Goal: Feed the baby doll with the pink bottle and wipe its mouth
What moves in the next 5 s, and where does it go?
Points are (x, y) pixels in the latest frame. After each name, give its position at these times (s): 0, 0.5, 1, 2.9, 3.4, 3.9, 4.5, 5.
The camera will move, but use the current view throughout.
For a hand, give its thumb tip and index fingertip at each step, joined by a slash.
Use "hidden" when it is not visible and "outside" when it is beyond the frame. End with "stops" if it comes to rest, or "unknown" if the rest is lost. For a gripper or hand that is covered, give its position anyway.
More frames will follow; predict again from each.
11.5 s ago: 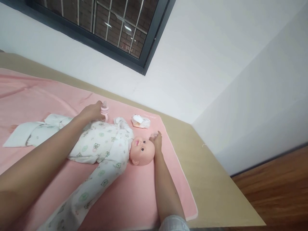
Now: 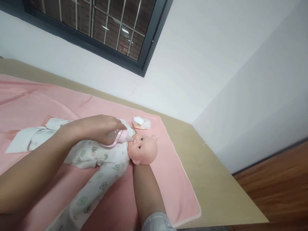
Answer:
pink baby bottle: hidden (116, 118) (104, 113) (108, 116) stops
baby doll in white pajamas: hidden (98, 147) (98, 146) hidden (112, 158) (108, 150) stops

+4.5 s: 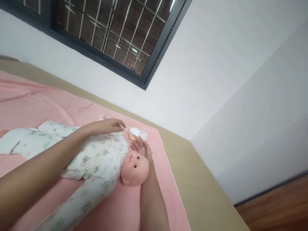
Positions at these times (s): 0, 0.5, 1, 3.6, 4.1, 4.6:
white wipe: (135, 131) (135, 131) (130, 132) (126, 152) (127, 150) (129, 146)
left hand: (125, 131)/(125, 129) (123, 128)/(122, 126) (135, 141)/(135, 130) (127, 153)/(129, 154) (129, 152)/(129, 152) (131, 148)/(132, 148)
right hand: (144, 141)/(139, 138) (145, 139)/(140, 136) (146, 132)/(140, 131) unknown

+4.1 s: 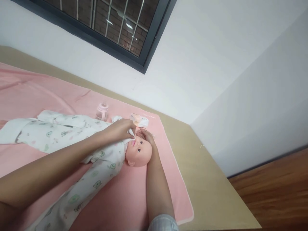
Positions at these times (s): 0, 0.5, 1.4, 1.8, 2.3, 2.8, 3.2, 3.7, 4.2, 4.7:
white wipe: (130, 136) (132, 132) (131, 139) (132, 138) (128, 143) (127, 142) (127, 140) (128, 139) (130, 137) (131, 136)
left hand: (132, 137)/(132, 137) (134, 133)/(135, 134) (134, 140)/(135, 140) (133, 137)/(135, 138) (131, 143)/(133, 145) (130, 142)/(131, 144) (130, 140)/(131, 142) (130, 138)/(132, 139) stops

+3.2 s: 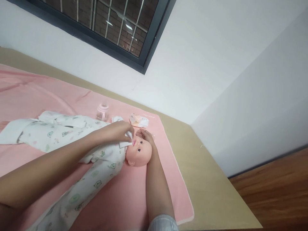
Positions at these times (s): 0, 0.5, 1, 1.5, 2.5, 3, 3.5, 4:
white wipe: (127, 141) (128, 139) (130, 137) (131, 136) (131, 138) (131, 140) (127, 130) (138, 126)
left hand: (130, 140)/(131, 142) (130, 138)/(132, 139) (131, 137)/(133, 139) (131, 136)/(133, 137) (133, 139)/(135, 139) (134, 140)/(135, 140) (131, 126)/(132, 128) (122, 117)/(123, 118)

